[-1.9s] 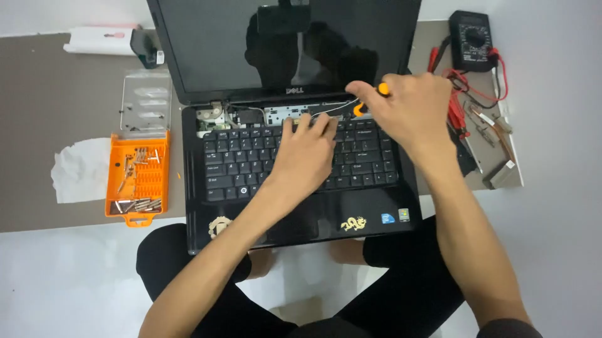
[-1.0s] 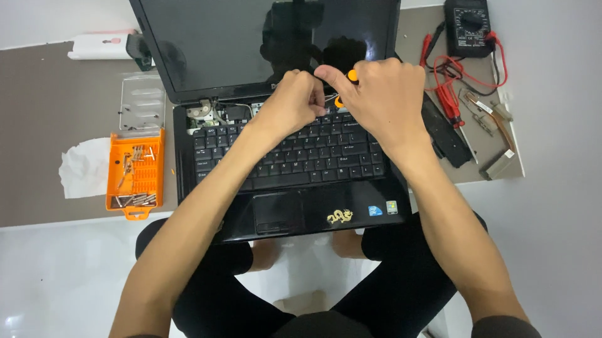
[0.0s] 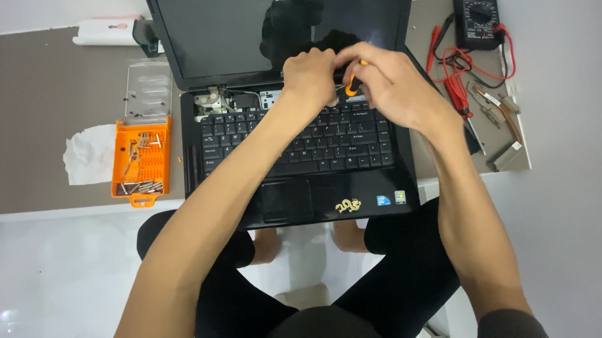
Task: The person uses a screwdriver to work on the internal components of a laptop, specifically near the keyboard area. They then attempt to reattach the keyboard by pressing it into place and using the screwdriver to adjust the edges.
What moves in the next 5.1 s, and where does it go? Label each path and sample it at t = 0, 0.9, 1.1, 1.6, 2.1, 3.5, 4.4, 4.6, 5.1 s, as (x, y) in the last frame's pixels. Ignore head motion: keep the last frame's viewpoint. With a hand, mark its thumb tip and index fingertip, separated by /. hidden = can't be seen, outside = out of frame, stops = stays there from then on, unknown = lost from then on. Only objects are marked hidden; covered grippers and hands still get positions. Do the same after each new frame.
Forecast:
right hand: (360, 67)/(334, 68) (326, 62)/(332, 67) (357, 53)/(330, 58) (336, 47)/(374, 78) (332, 57)/(336, 52) (344, 66)/(330, 50) (357, 60)/(345, 72) (338, 65)/(368, 83) (338, 60)/(334, 46)

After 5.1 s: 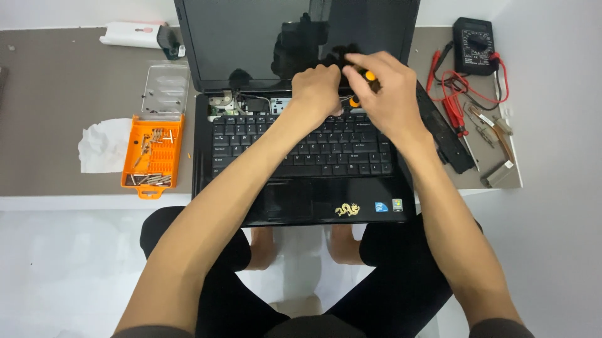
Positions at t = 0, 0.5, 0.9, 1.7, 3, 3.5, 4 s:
left hand: (334, 111)/(332, 87) (337, 111)/(331, 89) (337, 110)/(332, 85) (335, 111)/(333, 87) (337, 111)/(322, 104) (339, 127)/(336, 114) (338, 129)/(334, 110)
right hand: (348, 70)/(346, 58) (370, 74)/(346, 75) (342, 69)/(369, 80) (352, 74)/(349, 83) (349, 68)/(380, 85) (352, 66)/(358, 67) (354, 71)/(341, 79)

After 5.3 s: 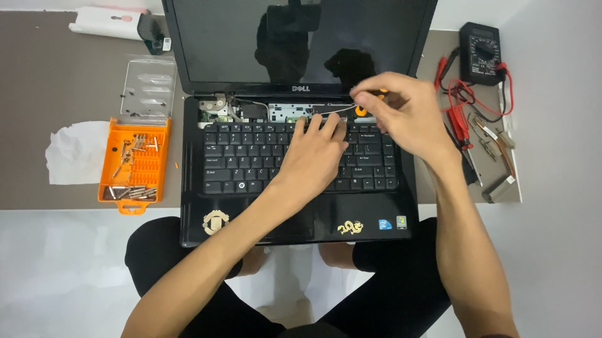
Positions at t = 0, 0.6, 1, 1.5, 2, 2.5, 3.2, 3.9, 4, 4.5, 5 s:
right hand: (358, 97)/(352, 89) (367, 87)/(381, 94) (357, 80)/(351, 82) (370, 88)/(358, 88) (338, 78)/(358, 88) (376, 80)/(353, 95) (352, 85)/(354, 83) (361, 92)/(355, 82) (361, 92)/(355, 82) (363, 88)/(355, 81) (358, 95)/(373, 82)

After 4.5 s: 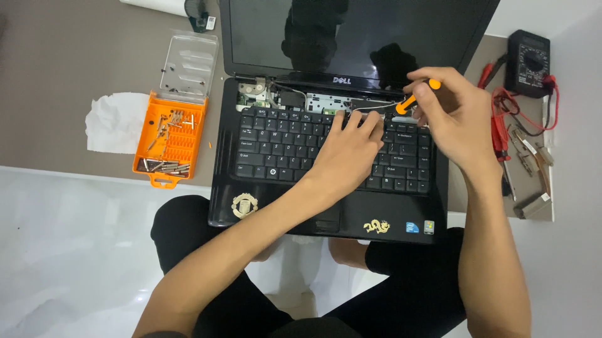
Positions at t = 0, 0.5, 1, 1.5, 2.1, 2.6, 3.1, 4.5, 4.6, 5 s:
orange and black screwdriver: (414, 99) (415, 99) (414, 101) (412, 98) (425, 95) (576, 133) outside (504, 199) (501, 196) (492, 191)
long black laptop hinge cover strip: (505, 185) (505, 185) (505, 185) (505, 185) (505, 185) (505, 185) (505, 185) (486, 146) (485, 144) (484, 136)
left hand: (376, 146)/(376, 125) (377, 146)/(377, 125) (376, 146)/(378, 124) (374, 149)/(379, 121) (376, 148)/(377, 121) (375, 149)/(376, 125) (382, 152)/(382, 130) (374, 149)/(375, 135) (369, 143)/(371, 132) (343, 106)/(343, 99)
right hand: (418, 85)/(409, 77) (412, 91)/(430, 80) (419, 91)/(413, 85) (418, 88)/(422, 78) (444, 81)/(441, 67) outside outside (489, 196)/(509, 187) (487, 192)/(505, 186) (497, 199)/(506, 191)

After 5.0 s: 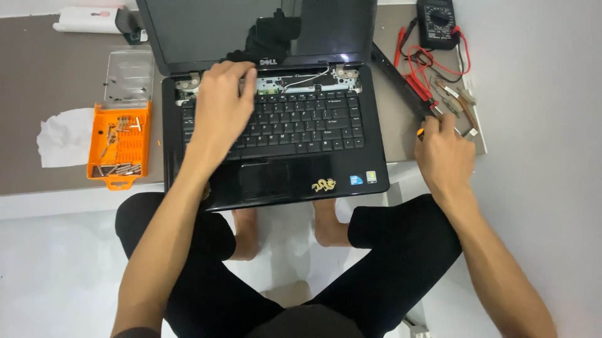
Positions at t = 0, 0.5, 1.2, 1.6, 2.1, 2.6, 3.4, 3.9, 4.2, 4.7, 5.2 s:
orange and black screwdriver: (421, 132) (498, 124) (425, 92) (364, 59) (375, 70) (374, 61) (380, 61) (377, 65) (371, 67) (381, 59) (377, 61)
long black laptop hinge cover strip: (403, 85) (437, 69) (306, 90) (272, 83) (275, 86) (274, 84) (278, 76) (278, 80) (274, 84) stops
left hand: (252, 72)/(255, 68) (244, 64)/(248, 60) (179, 61)/(190, 58) (163, 85)/(168, 85) (170, 90)/(175, 91) (171, 90)/(172, 92) (169, 84)/(171, 83) stops
right hand: (427, 139)/(432, 129) (492, 123)/(496, 118) (399, 92)/(395, 93) (338, 56)/(340, 58) (344, 71)/(349, 68) (339, 65)/(354, 67) (349, 63)/(356, 48) (346, 68)/(352, 56) (342, 76)/(348, 66) (351, 63)/(354, 59) (352, 67)/(352, 62)

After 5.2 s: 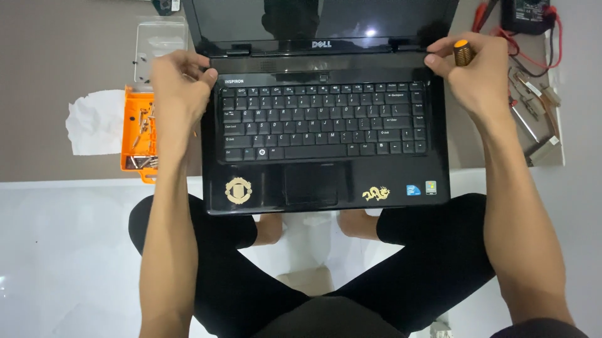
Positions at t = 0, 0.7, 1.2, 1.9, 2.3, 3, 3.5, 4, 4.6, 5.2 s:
orange and black screwdriver: (462, 54) (434, 81) (446, 78) (457, 75) (484, 73) (488, 72) (462, 69) (461, 72) (454, 70) (450, 60)
long black laptop hinge cover strip: (321, 68) (320, 68) (322, 68) (326, 68) (337, 53) (340, 51) (321, 61) (323, 67) stops
left hand: (212, 71)/(212, 66) (218, 73)/(200, 61) (217, 72)/(207, 63) (223, 68)/(214, 57) (216, 59)/(214, 52) (222, 51)/(220, 49) (211, 58)/(215, 62) (215, 62)/(217, 66) (218, 65)/(217, 65) (216, 63)/(220, 79)
right hand: (426, 58)/(427, 53) (417, 74)/(424, 52) (420, 71)/(433, 54) (421, 75)/(436, 61) (451, 57)/(461, 55) (456, 55)/(460, 61) (428, 66)/(432, 66) (425, 76)/(434, 73) (420, 60)/(445, 83) (410, 56)/(437, 79)

